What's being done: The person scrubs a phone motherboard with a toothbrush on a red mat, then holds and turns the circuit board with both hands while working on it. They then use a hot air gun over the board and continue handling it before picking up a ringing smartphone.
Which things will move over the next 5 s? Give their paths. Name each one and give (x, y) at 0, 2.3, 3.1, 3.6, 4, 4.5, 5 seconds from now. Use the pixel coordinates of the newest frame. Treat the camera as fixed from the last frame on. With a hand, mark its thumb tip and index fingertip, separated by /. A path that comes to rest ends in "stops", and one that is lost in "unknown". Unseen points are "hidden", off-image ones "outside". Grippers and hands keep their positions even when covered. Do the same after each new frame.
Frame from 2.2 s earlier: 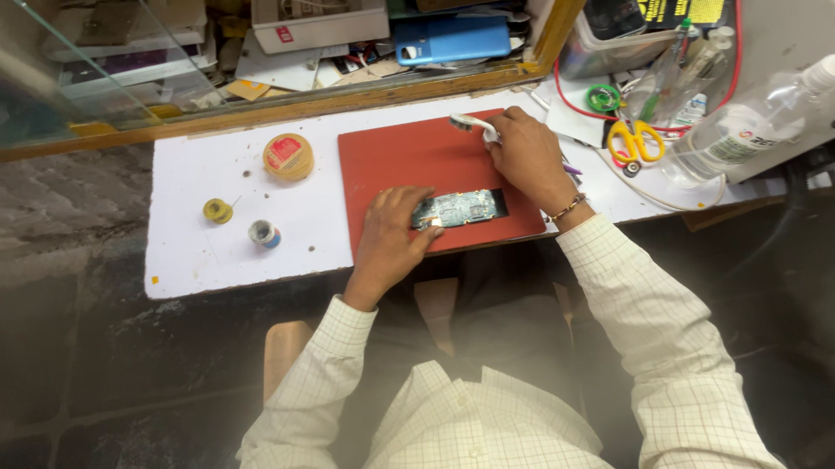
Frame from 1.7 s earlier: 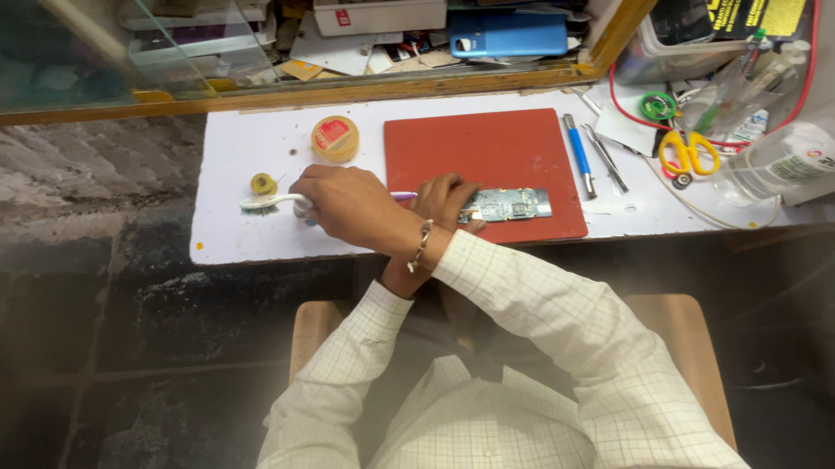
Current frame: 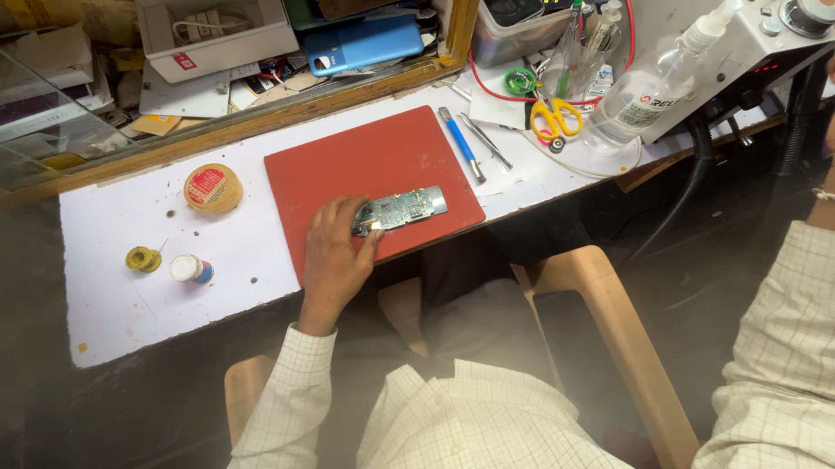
white and purple toothbrush: hidden hidden (435, 233) (434, 247) (442, 246) (438, 236) (434, 213)
left hand: (378, 233)/(364, 199) (384, 229)/(373, 200) (385, 231)/(379, 207) (386, 233)/(380, 209) (386, 234)/(379, 208) (382, 237)/(359, 187) (383, 233)/(353, 177)
right hand: (818, 13)/(787, 26) (729, 93)/(699, 91) (463, 273)/(443, 237) (466, 287)/(447, 244) (470, 278)/(450, 243) (464, 268)/(440, 236) (473, 226)/(435, 211)

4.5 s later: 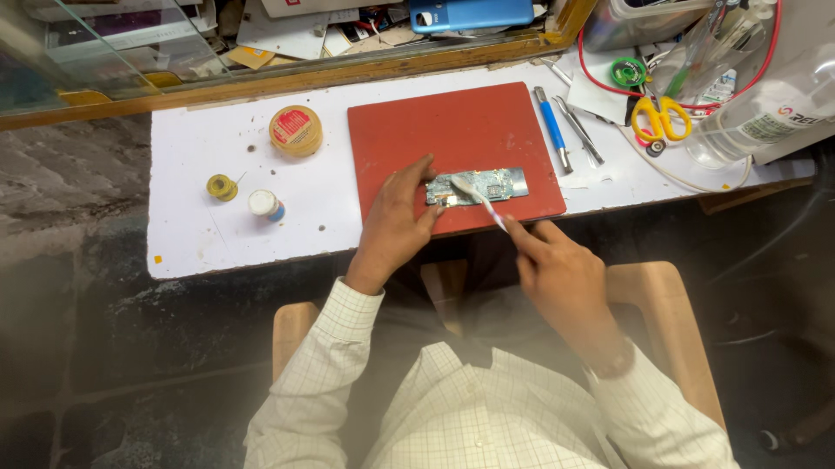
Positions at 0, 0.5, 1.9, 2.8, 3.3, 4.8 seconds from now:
white and purple toothbrush: (498, 219) (498, 195) (514, 195) (530, 212) (493, 213) (531, 208)
right hand: (519, 256)/(501, 220) (535, 216)/(500, 194) (545, 211)/(512, 192) (559, 234)/(532, 208) (534, 236)/(510, 209) (564, 237)/(543, 208)

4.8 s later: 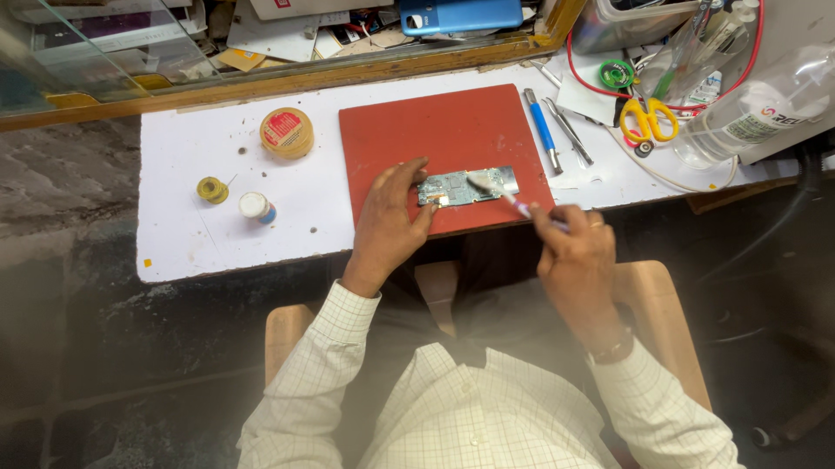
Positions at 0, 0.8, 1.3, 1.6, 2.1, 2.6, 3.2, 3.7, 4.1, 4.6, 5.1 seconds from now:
white and purple toothbrush: (523, 208) (540, 220) (539, 221) (498, 227) (519, 209) (501, 204) (482, 241) (473, 240) (483, 241) (484, 237) (477, 233)
left hand: (432, 205)/(424, 159) (432, 206)/(424, 159) (433, 205)/(424, 161) (432, 205)/(425, 159) (433, 207)/(424, 160) (434, 205)/(425, 159) (432, 206)/(432, 178) stops
right hand: (555, 238)/(535, 209) (561, 255)/(547, 219) (560, 254)/(545, 217) (525, 257)/(508, 223) (539, 238)/(521, 206) (527, 231)/(507, 203) (494, 292)/(489, 249) (484, 285)/(478, 239) (492, 291)/(485, 242) (496, 289)/(489, 240) (483, 281)/(482, 235)

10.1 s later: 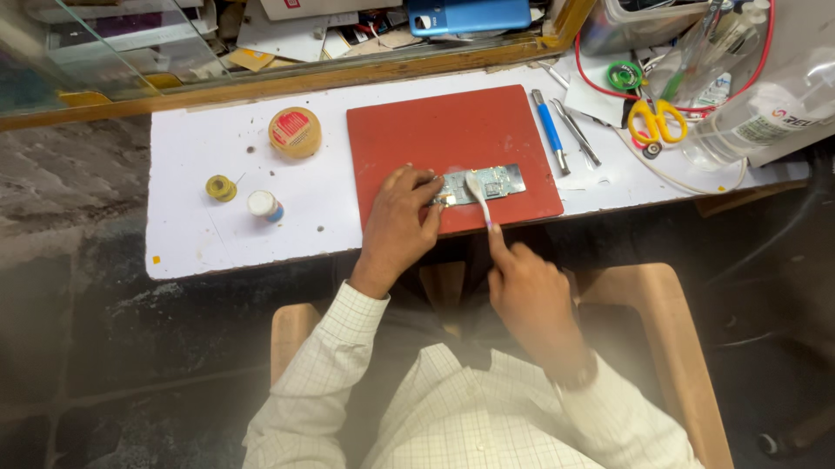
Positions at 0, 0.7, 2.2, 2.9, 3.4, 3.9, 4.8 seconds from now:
white and purple toothbrush: (489, 225) (480, 235) (519, 214) (474, 224) (456, 227) stops
left hand: (437, 206)/(440, 181) (438, 205)/(442, 181) (443, 206)/(434, 149) stops
right hand: (496, 271)/(492, 230) (486, 284)/(483, 238) (537, 254)/(523, 216) (486, 274)/(478, 228) (471, 272)/(466, 227) stops

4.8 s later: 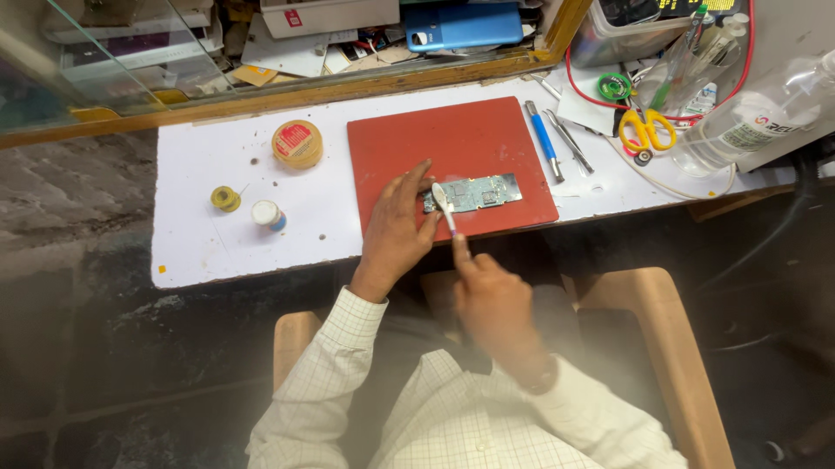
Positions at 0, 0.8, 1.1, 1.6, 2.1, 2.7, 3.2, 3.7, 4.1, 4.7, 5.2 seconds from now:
white and purple toothbrush: (454, 233) (592, 138) (596, 147) stops
left hand: (438, 215)/(426, 161) (443, 213)/(422, 172) (446, 216)/(429, 181) (448, 217)/(439, 181) stops
right hand: (470, 280)/(465, 236) (596, 167)/(596, 145) (556, 161)/(565, 137) (462, 198)/(470, 182) (474, 187)/(468, 180) (459, 199)/(471, 183) (479, 199)/(467, 184) (478, 198)/(470, 185) (478, 195)/(471, 184) stops

